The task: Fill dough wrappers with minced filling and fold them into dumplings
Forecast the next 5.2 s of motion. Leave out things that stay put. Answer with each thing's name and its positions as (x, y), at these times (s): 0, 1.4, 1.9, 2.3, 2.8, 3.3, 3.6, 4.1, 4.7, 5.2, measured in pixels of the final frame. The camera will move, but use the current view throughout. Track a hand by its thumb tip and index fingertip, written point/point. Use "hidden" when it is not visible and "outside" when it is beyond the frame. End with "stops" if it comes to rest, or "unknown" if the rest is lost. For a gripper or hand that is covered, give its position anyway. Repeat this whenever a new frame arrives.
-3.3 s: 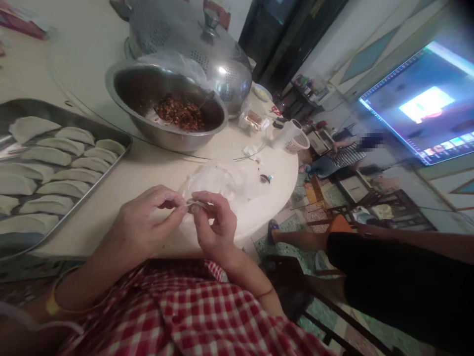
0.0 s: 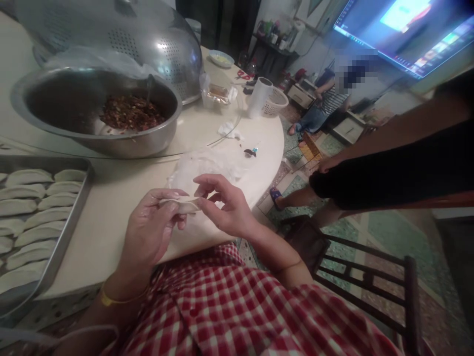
left hand: (183, 202)/(176, 201) (183, 212)/(177, 207) (182, 207)/(179, 203) (185, 209)/(183, 208) (183, 206)/(180, 204) (188, 211)/(189, 210) (189, 211)/(186, 210) (192, 213)/(188, 209) (187, 205)/(187, 202) (196, 210)/(197, 205)
right hand: (195, 201)/(190, 184) (198, 212)/(191, 202) (199, 201)/(197, 189) (189, 200)/(188, 186) (193, 203)/(190, 185) (192, 199)/(190, 186) (193, 205)/(188, 195) (194, 205)/(189, 196) (208, 200)/(205, 192) (201, 198)/(202, 188)

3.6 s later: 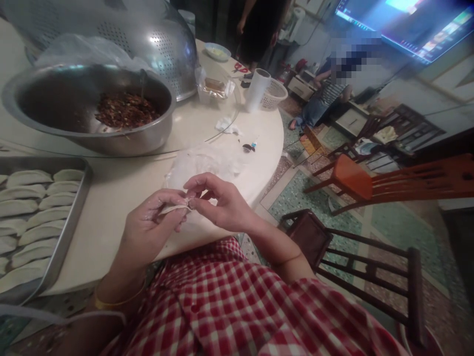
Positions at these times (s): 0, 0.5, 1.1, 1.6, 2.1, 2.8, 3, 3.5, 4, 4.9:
folded dumpling: (176, 208) (178, 209) (179, 203) (185, 204) (185, 204) (189, 204) (190, 204) (185, 204) (187, 204) (206, 214)
left hand: (185, 208)/(182, 206) (189, 209)/(184, 206) (183, 201)/(183, 198) (193, 206)/(194, 201) (193, 203)/(189, 197) (195, 204)/(195, 200) (197, 204)/(197, 201) (194, 203)/(189, 199) (195, 203)/(194, 197) (209, 215)/(214, 212)
right hand: (188, 201)/(183, 191) (190, 201)/(184, 192) (203, 196)/(200, 187) (197, 194)/(198, 184) (201, 197)/(198, 194) (200, 192)/(203, 184) (200, 193)/(203, 184) (203, 201)/(199, 196) (204, 202)/(199, 201) (211, 172)/(180, 182)

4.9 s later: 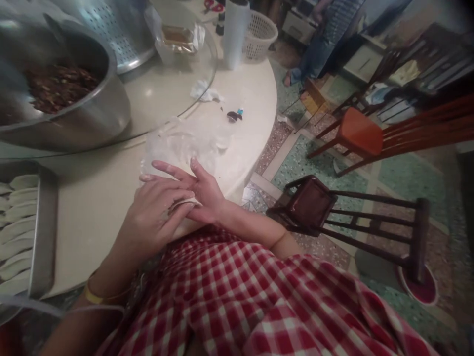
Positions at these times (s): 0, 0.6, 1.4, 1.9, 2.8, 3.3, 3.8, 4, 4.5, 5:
folded dumpling: (185, 203) (193, 200) (196, 199) (198, 200) (198, 198) (199, 197) (200, 197) (200, 197) (201, 196) (204, 193)
left hand: (188, 203)/(194, 199) (194, 199)/(202, 193) (194, 193)/(196, 193) (198, 195)/(202, 193) (196, 195)/(201, 187) (192, 193)/(194, 186) (191, 196)/(192, 190) (190, 195)/(197, 197) (191, 194)/(192, 197) (189, 198)/(189, 197)
right hand: (182, 153)/(146, 171) (193, 167)/(169, 163) (200, 162)/(171, 155) (201, 167)/(174, 157) (206, 167)/(184, 157) (214, 164)/(188, 153) (214, 167)/(192, 155) (213, 167)/(192, 156) (216, 168)/(195, 155) (223, 162)/(201, 151)

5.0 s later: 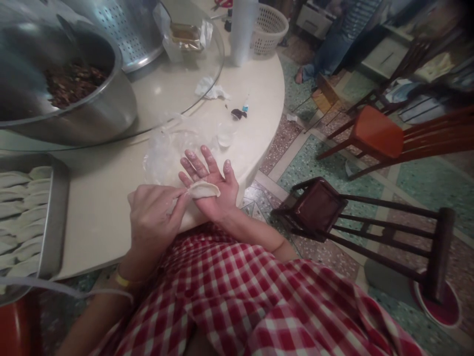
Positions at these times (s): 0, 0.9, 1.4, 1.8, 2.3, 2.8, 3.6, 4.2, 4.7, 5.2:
folded dumpling: (203, 191) (205, 189) (205, 189) (205, 189) (205, 189) (204, 191) (196, 195) (190, 199) (53, 224) outside
left hand: (187, 195)/(187, 194) (183, 196)/(186, 190) (189, 199)/(185, 207) (187, 199)/(186, 202) (190, 199)/(186, 197) (193, 191)/(194, 191) (194, 193)/(196, 187) (195, 199)/(198, 190) (35, 227)/(49, 222) outside
right hand: (224, 161)/(202, 148) (226, 159)/(204, 147) (227, 160)/(206, 147) (228, 159)/(206, 147) (228, 159)/(206, 148) (223, 162)/(202, 150) (210, 163)/(188, 154) (204, 166)/(180, 159) (165, 163)/(134, 166) (179, 153)/(151, 151)

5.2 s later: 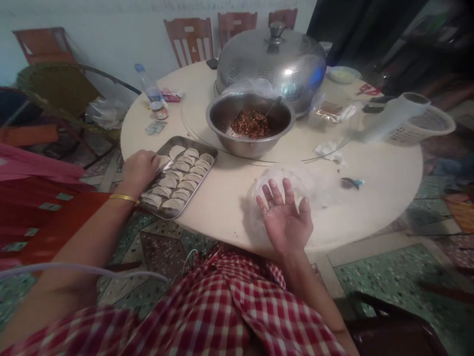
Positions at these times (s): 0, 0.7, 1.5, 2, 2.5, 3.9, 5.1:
round dough wrapper: hidden hidden (279, 206) (275, 203) (276, 204) (295, 206) hidden
right hand: (307, 194)/(286, 181) (312, 196)/(292, 183) (348, 216)/(335, 204) (308, 216)/(305, 206) (294, 209)/(291, 198) (308, 183)/(297, 166) (264, 101)/(264, 108)

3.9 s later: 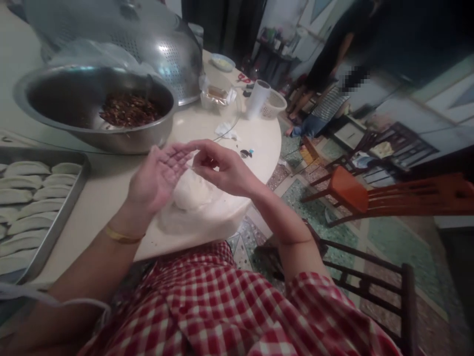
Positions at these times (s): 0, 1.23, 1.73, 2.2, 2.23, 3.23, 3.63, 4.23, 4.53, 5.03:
round dough wrapper: (192, 191) hidden (135, 176) (135, 177) (134, 176) (109, 159) stops
metal spoon: (148, 91) (138, 90) (143, 104) (152, 111) (152, 111) (128, 113) (124, 126) (116, 124) (130, 129) (139, 97)
right hand: (195, 166)/(180, 152) (134, 85)/(139, 94) (140, 97)/(140, 102) (149, 97)/(152, 105) (149, 96)/(153, 104) (121, 88)/(128, 98) (118, 109)/(122, 116) (113, 110)/(116, 118) (125, 110)/(129, 119) (152, 80)/(142, 81)

